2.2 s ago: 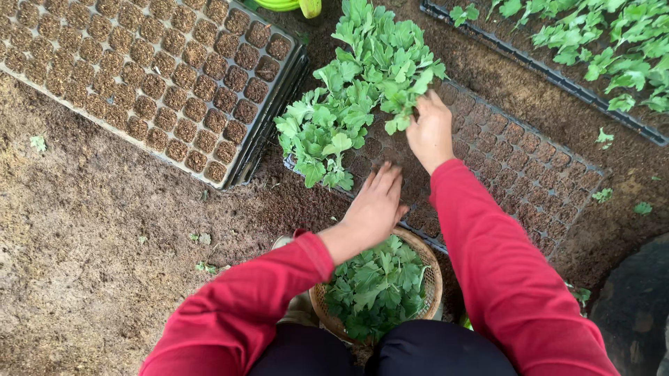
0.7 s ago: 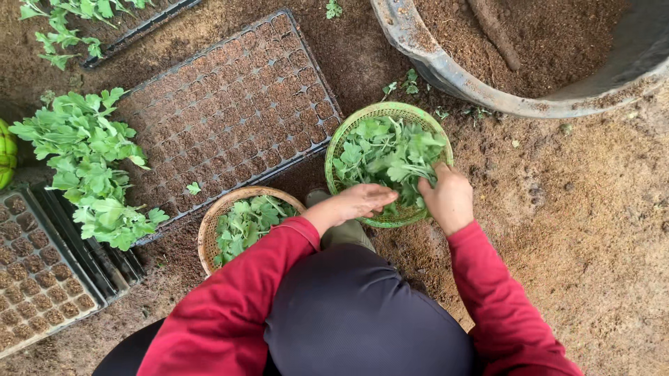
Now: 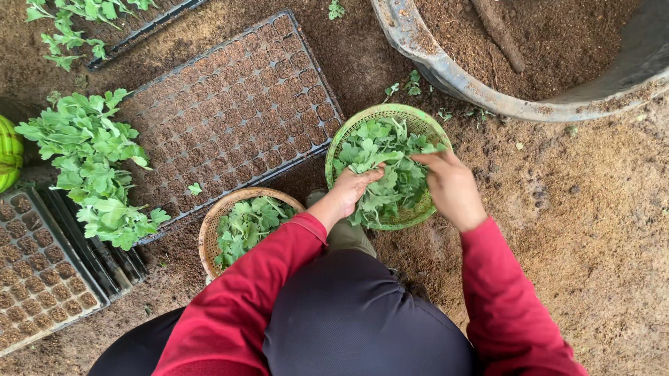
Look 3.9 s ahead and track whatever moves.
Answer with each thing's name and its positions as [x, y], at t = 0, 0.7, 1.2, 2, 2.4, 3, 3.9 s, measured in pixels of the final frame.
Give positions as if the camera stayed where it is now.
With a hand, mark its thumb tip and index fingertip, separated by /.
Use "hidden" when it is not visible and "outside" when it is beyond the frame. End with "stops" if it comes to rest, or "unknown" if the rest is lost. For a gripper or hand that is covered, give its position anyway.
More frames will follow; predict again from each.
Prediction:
bunch of green leafy cuttings: [374, 172] [343, 152] [337, 146] [177, 179] [153, 228] [146, 235] [119, 239]
green leafy cutting: hidden hidden hidden hidden [154, 192] [159, 206] hidden
left hand: [374, 174]/[381, 173] [341, 150]/[347, 140] [339, 136]/[345, 127] [199, 176]/[205, 175] [158, 226]/[171, 217] [156, 223]/[157, 221] [89, 227]/[131, 217]
right hand: [432, 172]/[413, 160] [412, 186]/[410, 181] [364, 183]/[363, 171] [232, 168]/[212, 159] [182, 172]/[171, 171] [172, 197]/[175, 193] [169, 233]/[169, 231]

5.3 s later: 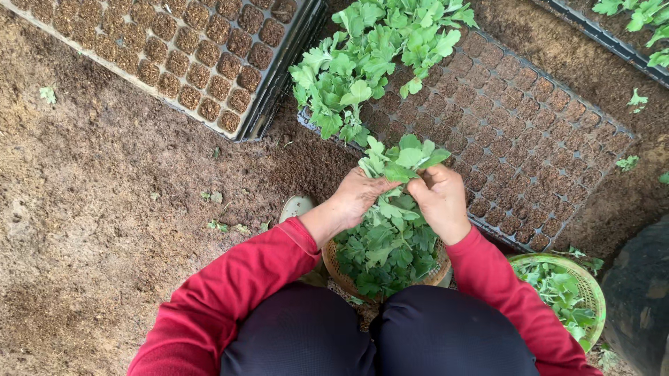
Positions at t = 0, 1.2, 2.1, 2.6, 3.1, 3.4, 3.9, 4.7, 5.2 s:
bunch of green leafy cuttings: [385, 183] [374, 179] [383, 208] [369, 190] [360, 211] [356, 210] [368, 211] [361, 202] [372, 204]
green leafy cutting: [416, 159] [440, 43] [445, 46] stops
green leafy cutting: hidden hidden [427, 186] [444, 178] [392, 99] [381, 99] [378, 118] stops
green leafy cutting: hidden hidden hidden hidden hidden hidden [391, 195] [394, 97] [403, 107]
left hand: [401, 183]/[399, 170] [381, 190]/[366, 182] [410, 192]/[413, 183] [386, 167]/[384, 158] [373, 204]/[382, 189] [365, 202]/[384, 177] [380, 204]/[392, 174] [360, 182]/[376, 171] [367, 174]/[375, 162]
right hand: [418, 184]/[415, 181] [411, 82]/[411, 81] [427, 189]/[425, 165] [439, 176]/[431, 168] [400, 104]/[395, 92] [388, 107]/[386, 95] [413, 187]/[408, 184] [383, 126]/[383, 114] [394, 234]/[383, 232]

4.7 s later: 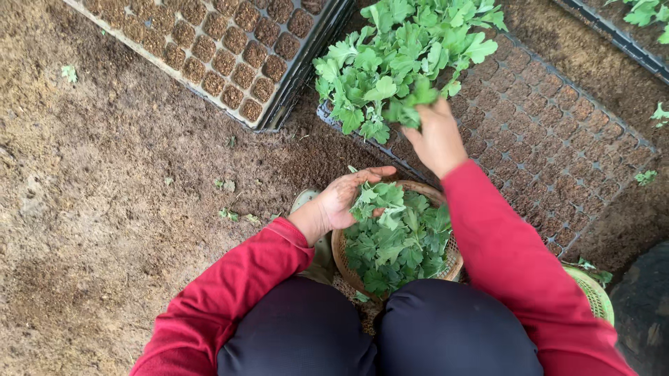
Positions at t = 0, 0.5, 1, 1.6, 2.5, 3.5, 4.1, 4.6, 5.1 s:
bunch of green leafy cuttings: [378, 201] [389, 203] [411, 176] [381, 155] hidden hidden hidden hidden hidden
bunch of green leafy cuttings: hidden hidden hidden hidden hidden [548, 342] outside [597, 349] [564, 312]
green leafy cutting: [420, 97] [432, 107] [432, 107] [432, 107] hidden hidden hidden hidden hidden
green leafy cutting: hidden hidden hidden [455, 173] [412, 149] stops
left hand: [379, 180]/[395, 170] [387, 172]/[395, 161] [406, 176]/[399, 160] [395, 174]/[396, 168] [411, 240]/[417, 218] [509, 350]/[500, 331] outside [528, 327]/[525, 308] [594, 341]/[543, 289]
right hand: [406, 125]/[407, 114] [412, 234]/[399, 231] [420, 190]/[430, 174] [438, 187]/[429, 182] [548, 213]/[556, 193] [554, 348]/[558, 343] outside/[649, 374] [618, 373]/[599, 350] [594, 364]/[611, 348]

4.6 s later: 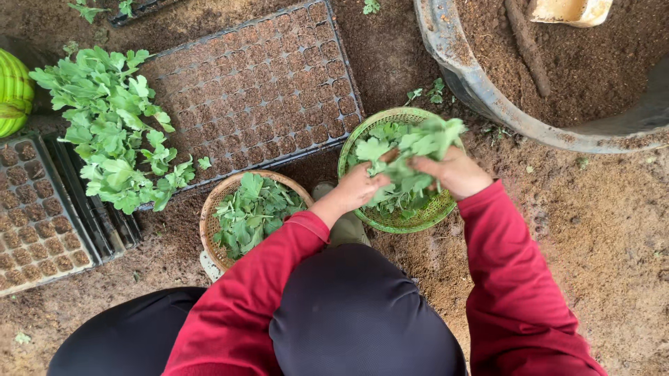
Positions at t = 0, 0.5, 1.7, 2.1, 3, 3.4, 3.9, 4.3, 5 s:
bunch of green leafy cuttings: [416, 148] [371, 151] [121, 185] [127, 160] [128, 152] [146, 164] [187, 210] [146, 181] [139, 194]
green leafy cutting: hidden hidden hidden [91, 51] [81, 68] [81, 68] [81, 68] hidden hidden
green leafy cutting: hidden hidden hidden hidden [125, 130] [139, 127] [157, 64] [147, 81] [106, 87]
left hand: [382, 182]/[382, 169] [388, 151]/[360, 149] [126, 178]/[140, 168] [109, 148]/[128, 143] [123, 141]/[138, 140] [162, 163]/[171, 156] [186, 218]/[191, 199] [142, 181]/[159, 173] [151, 182]/[155, 169]
right hand: [402, 157]/[395, 153] [390, 168]/[398, 143] [205, 182]/[203, 183] [145, 80]/[147, 79] [144, 150]/[141, 151] [160, 142]/[150, 140] [164, 84]/[163, 85] [165, 86]/[153, 81] [178, 138]/[175, 141]

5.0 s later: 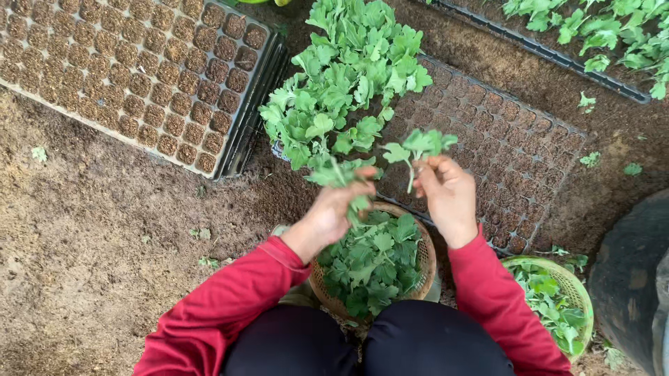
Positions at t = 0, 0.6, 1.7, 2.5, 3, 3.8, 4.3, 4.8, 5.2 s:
bunch of green leafy cuttings: [343, 183] [343, 203] [369, 180] [345, 192] [356, 178] [361, 102] hidden hidden hidden
green leafy cutting: [420, 146] [412, 89] [405, 86] [405, 86] [405, 86] hidden hidden hidden hidden
green leafy cutting: hidden hidden hidden [401, 170] [423, 124] [392, 105] hidden hidden hidden
green leafy cutting: hidden hidden hidden hidden hidden hidden [407, 107] [387, 117] [409, 139]
left hand: [372, 188]/[375, 173] [374, 216]/[376, 211] [378, 188]/[377, 172] [341, 210]/[336, 189] [371, 189]/[363, 181] [374, 98]/[368, 101] [363, 109]/[376, 122] [362, 136]/[361, 136] [372, 162]/[385, 166]
right hand: [422, 167]/[415, 166] [407, 99]/[408, 91] [395, 167]/[384, 168] [394, 188]/[400, 183] [437, 154]/[438, 163] [385, 123]/[385, 120] [406, 129]/[405, 125] [371, 142]/[375, 132] [648, 309]/[653, 298]

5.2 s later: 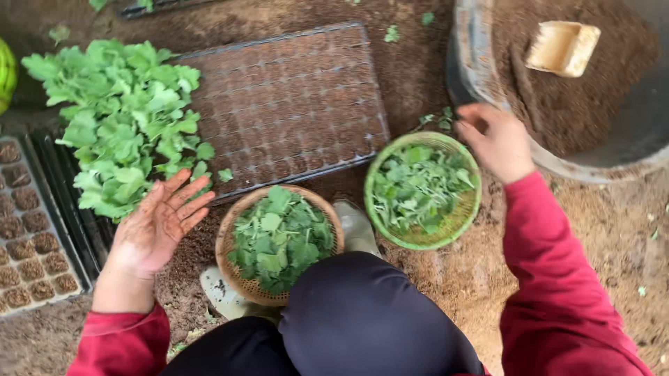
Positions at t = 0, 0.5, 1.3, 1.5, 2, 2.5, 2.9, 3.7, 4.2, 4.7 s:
bunch of green leafy cuttings: hidden [432, 176] [496, 200] [495, 217] [440, 201] [401, 186] [341, 187] [221, 215] [237, 219] [229, 233]
green leafy cutting: hidden hidden hidden hidden hidden hidden hidden [245, 181] [239, 194] [249, 169]
left hand: [160, 183]/[190, 174] [380, 169]/[371, 158] [410, 173]/[393, 154] [507, 194]/[485, 120] [463, 186]/[414, 166] [416, 172]/[407, 156] [361, 181]/[349, 157] [208, 206]/[198, 188] [233, 203]/[215, 193] [233, 219]/[228, 200]
right hand: [460, 125]/[460, 114] [430, 187]/[450, 173] [509, 208]/[504, 200] [512, 221]/[501, 211] [446, 193]/[457, 161] [494, 166]/[487, 163] [348, 142]/[336, 133] [256, 165]/[249, 162] [247, 194]/[231, 192] [245, 165]/[242, 159]

